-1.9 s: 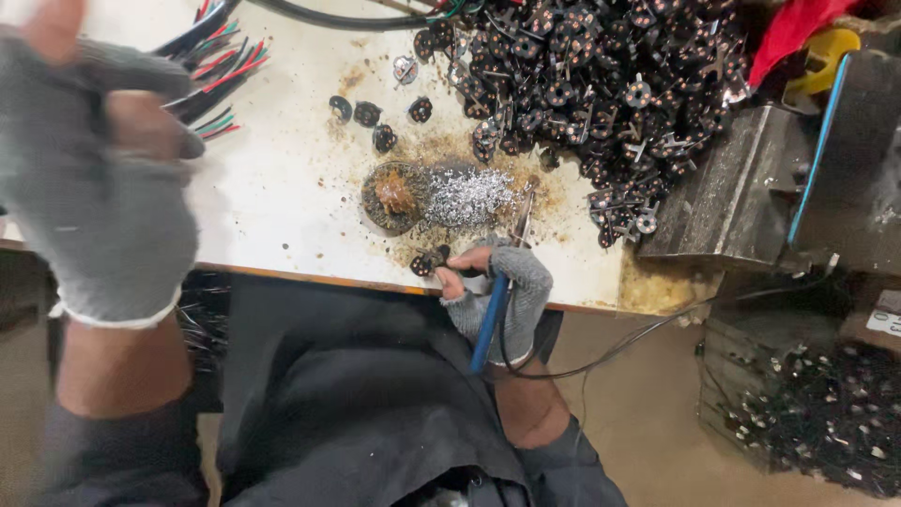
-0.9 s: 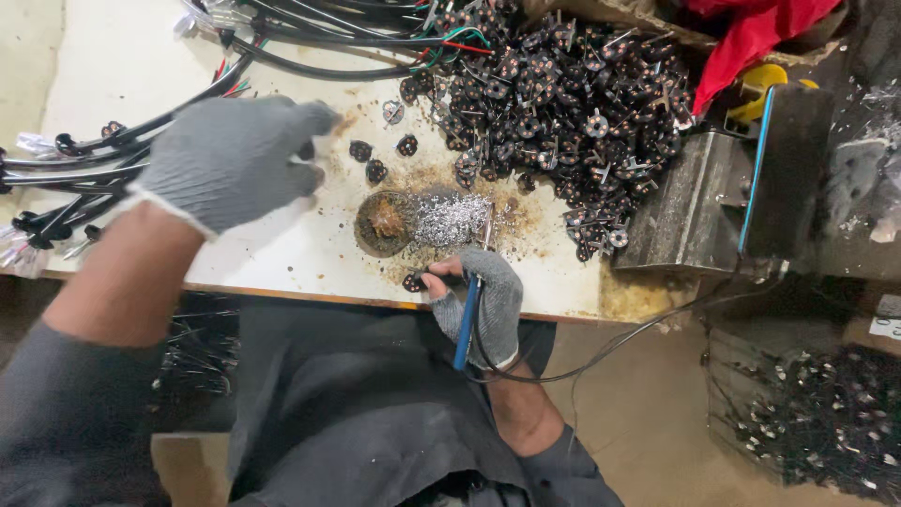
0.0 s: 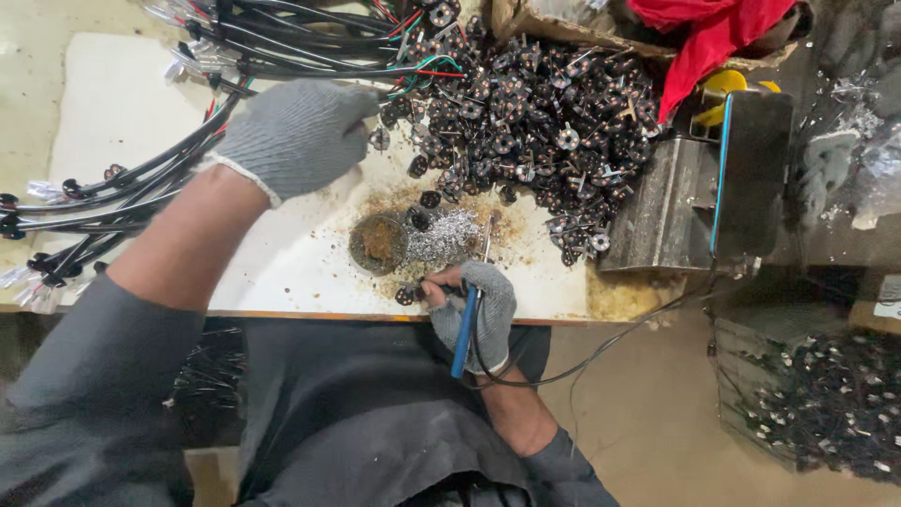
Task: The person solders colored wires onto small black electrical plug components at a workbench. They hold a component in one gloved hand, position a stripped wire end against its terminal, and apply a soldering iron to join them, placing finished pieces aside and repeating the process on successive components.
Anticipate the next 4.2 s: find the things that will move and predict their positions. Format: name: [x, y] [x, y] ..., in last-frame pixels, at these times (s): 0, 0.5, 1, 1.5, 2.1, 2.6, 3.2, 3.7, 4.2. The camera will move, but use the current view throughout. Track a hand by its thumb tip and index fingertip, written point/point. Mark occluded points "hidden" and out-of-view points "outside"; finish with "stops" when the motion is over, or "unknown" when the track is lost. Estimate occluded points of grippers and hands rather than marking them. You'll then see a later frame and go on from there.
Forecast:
blue-handled soldering iron: [470, 303] [469, 306] [470, 306] [480, 305] [484, 307] [453, 309] stops
black cable with red and green wires: [92, 225] [92, 225] [92, 225] [92, 225] [92, 225] [92, 225] [92, 225] [152, 219] [81, 343]
handful of black plug components: [448, 144] [448, 144] [468, 197] [447, 204] stops
left hand: [365, 134]/[362, 122] [408, 135]/[416, 121] [436, 186]/[451, 175] [501, 120]/[520, 95] [443, 237]/[473, 207] [460, 498]/[490, 491] [437, 441]/[452, 417] [213, 215]/[196, 227] [96, 313]/[87, 303]
right hand: [427, 283]/[438, 281] [426, 284]/[446, 280] [427, 283]/[453, 277] [437, 280]/[459, 278] [439, 283]/[477, 272] [413, 306]/[419, 299] [402, 290]/[438, 269] [402, 290]/[430, 280] [406, 292]/[430, 282]

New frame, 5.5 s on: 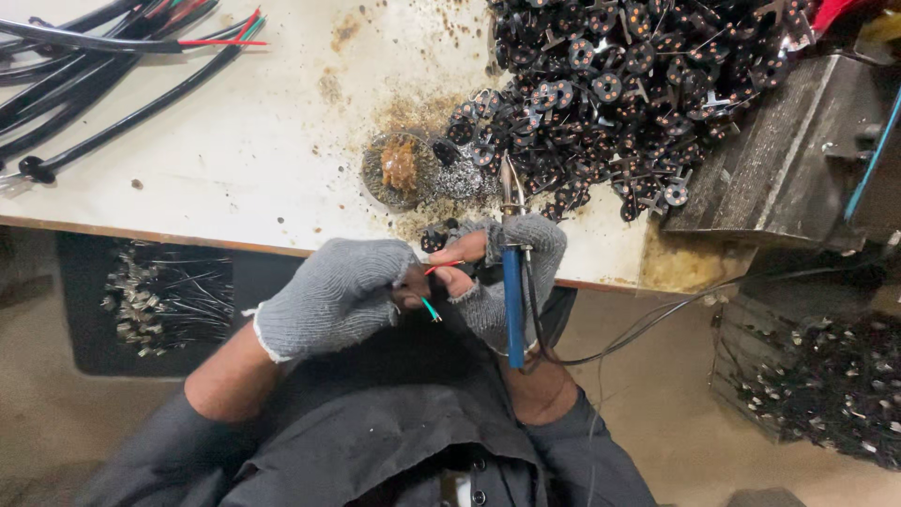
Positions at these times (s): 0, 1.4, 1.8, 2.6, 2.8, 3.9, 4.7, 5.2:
blue-handled soldering iron: [511, 265] [515, 287] [520, 290] [521, 276] [522, 271] [493, 267] [475, 271] [495, 288]
black cable with red and green wires: [405, 282] [401, 275] [402, 275] [410, 266] [405, 269] [317, 176] [333, 245] [389, 258]
left hand: [417, 301]/[413, 291] [421, 285]/[425, 267] [424, 289]/[417, 277] [424, 273]/[420, 264] [422, 281]/[425, 264] [367, 189]/[347, 186] [373, 253]/[358, 244] [398, 281]/[399, 256]
right hand: [443, 270]/[503, 231] [439, 283]/[445, 280] [440, 294]/[452, 281] [439, 276]/[472, 258] [448, 270]/[506, 242] [437, 244]/[470, 241] [422, 260]/[438, 239] [458, 320]/[475, 272]

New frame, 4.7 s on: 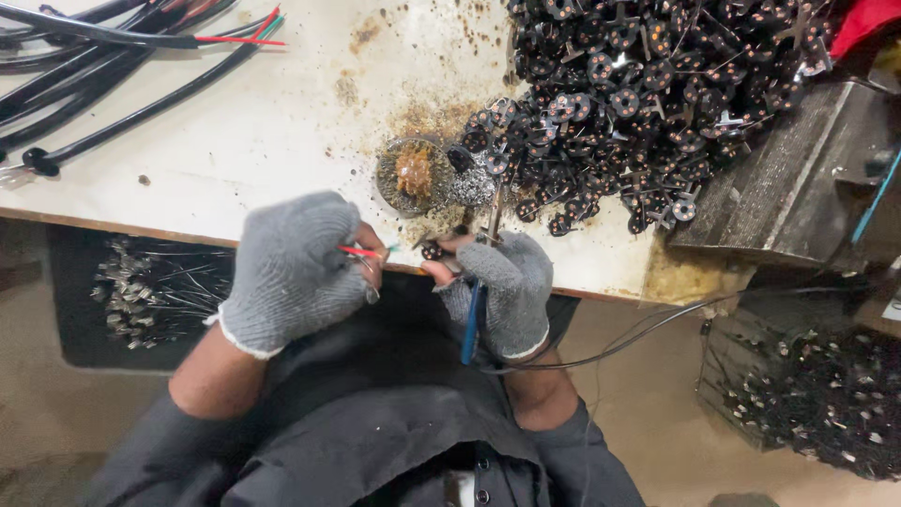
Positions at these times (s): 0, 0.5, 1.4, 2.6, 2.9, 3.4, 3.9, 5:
blue-handled soldering iron: [481, 279] [502, 297] [490, 331] [490, 334] [494, 333] [486, 334] [490, 334] [498, 274]
black cable with red and green wires: [342, 249] [397, 265] [405, 263] [404, 266] [406, 266] [404, 267] [404, 268] [399, 262]
left hand: [380, 258]/[366, 249] [404, 286]/[406, 261] [410, 283]/[397, 261] [410, 288]/[394, 262] [412, 283]/[401, 260] [410, 284]/[397, 263] [411, 287]/[398, 262] [418, 282]/[408, 249]
right hand: [428, 265]/[446, 245] [465, 329]/[481, 280] [458, 317]/[463, 290] [466, 321]/[468, 298] [470, 319]/[471, 298] [460, 320]/[463, 299] [462, 317]/[469, 298] [443, 261]/[453, 245]

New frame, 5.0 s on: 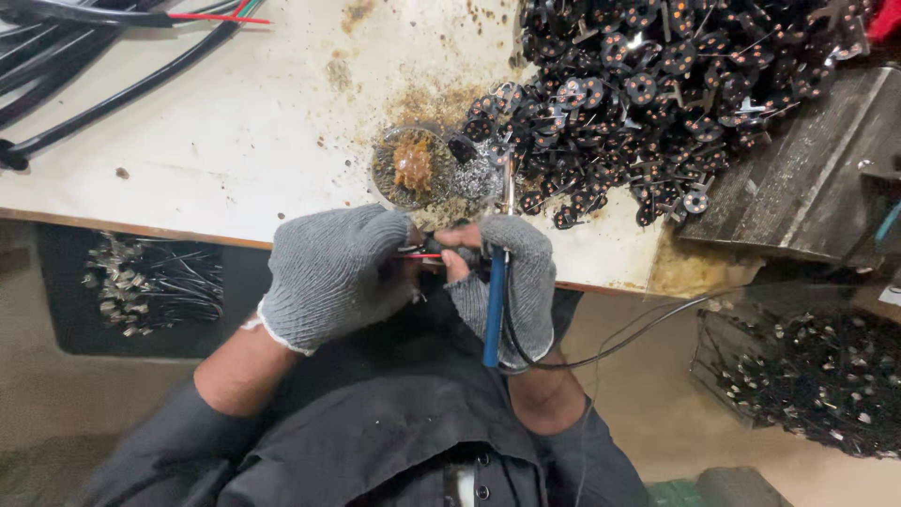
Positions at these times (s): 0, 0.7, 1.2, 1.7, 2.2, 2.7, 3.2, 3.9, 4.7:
blue-handled soldering iron: [500, 268] [519, 286] [522, 286] [547, 265] [526, 266] [518, 267] [516, 287] [523, 279] [490, 274]
black cable with red and green wires: [397, 255] [412, 270] [405, 276] [312, 153] [336, 148] [340, 151] [389, 288] [406, 301] [398, 254]
round black plug component with copper terminals: [431, 245] [443, 240] [442, 235] [322, 87] [361, 96] [359, 96] [429, 256] [445, 262] [427, 246]
left hand: [417, 275]/[407, 241] [426, 278]/[417, 271] [425, 293]/[407, 276] [362, 179]/[335, 183] [382, 167]/[358, 161] [375, 167]/[353, 159] [416, 323]/[396, 304] [431, 341]/[416, 330] [406, 277]/[395, 257]
right hand: [443, 253]/[453, 237] [450, 276]/[510, 264] [453, 290]/[519, 270] [481, 246]/[545, 242] [467, 241]/[519, 235] [465, 238]/[496, 237] [438, 284]/[470, 253] [444, 279]/[461, 249] [430, 272]/[450, 244]

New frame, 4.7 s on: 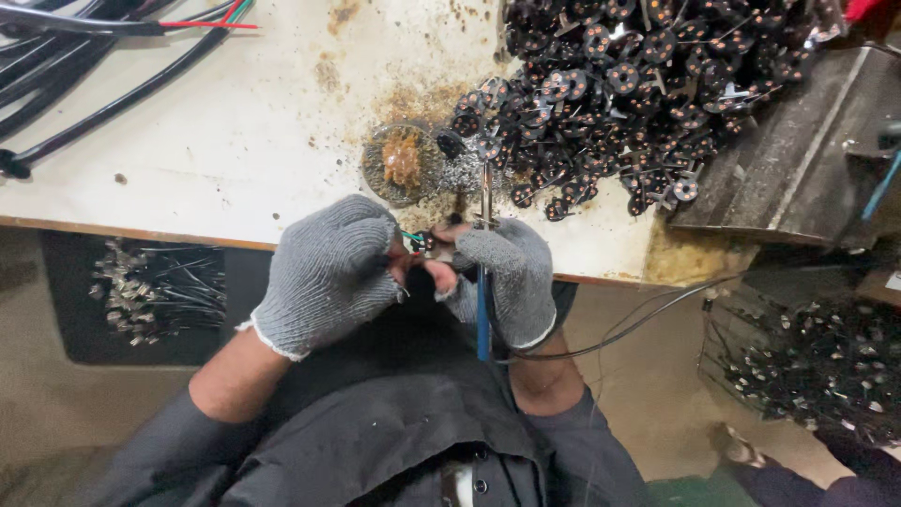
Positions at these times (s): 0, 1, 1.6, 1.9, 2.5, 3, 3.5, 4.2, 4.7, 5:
blue-handled soldering iron: [484, 268] outside outside outside outside outside [521, 270] [488, 271] [490, 270] [492, 303]
black cable with red and green wires: [393, 251] [391, 248] [389, 249] [387, 247] [385, 246] [384, 247] [395, 247] [405, 247] [409, 249] [413, 249]
left hand: [402, 273]/[389, 254] [408, 268]/[392, 255] [405, 267]/[391, 255] [403, 266]/[392, 253] [403, 266]/[392, 251] [404, 266]/[391, 253] [409, 260]/[393, 251] [414, 267]/[400, 252] [417, 264]/[402, 254] [419, 253]/[405, 247]
right hand: [424, 267]/[444, 239] [883, 146]/outside [842, 184]/outside [853, 171]/outside outside [875, 185]/outside [475, 260]/[483, 233] [429, 258]/[448, 236] [433, 260]/[445, 232] [458, 323]/[477, 265]

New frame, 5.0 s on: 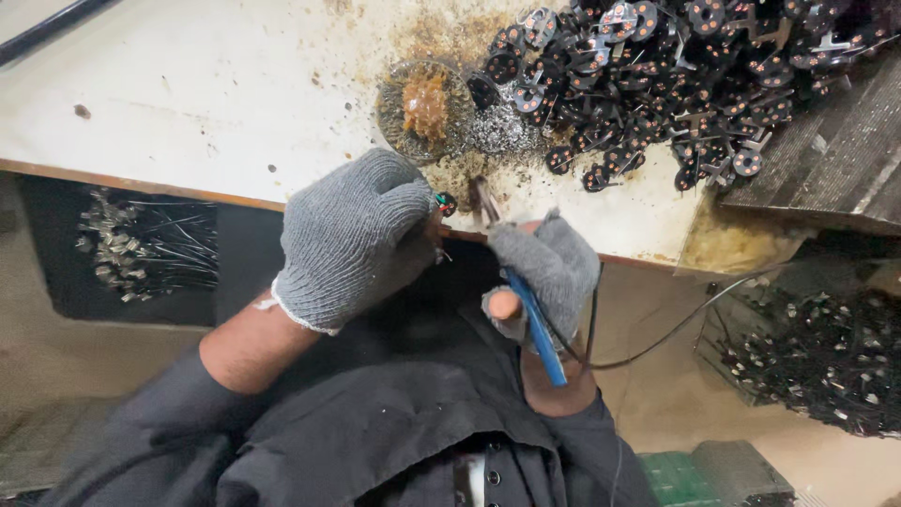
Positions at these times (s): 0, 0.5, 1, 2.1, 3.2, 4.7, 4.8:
blue-handled soldering iron: [515, 282] [493, 297] [503, 301] [514, 301] [511, 300] [525, 316] [529, 311]
right hand: [476, 302]/[500, 238] [464, 288]/[471, 269] [478, 288]/[479, 264] [486, 286]/[485, 259] [481, 294]/[486, 267] [492, 302]/[494, 282] [501, 303]/[511, 275]

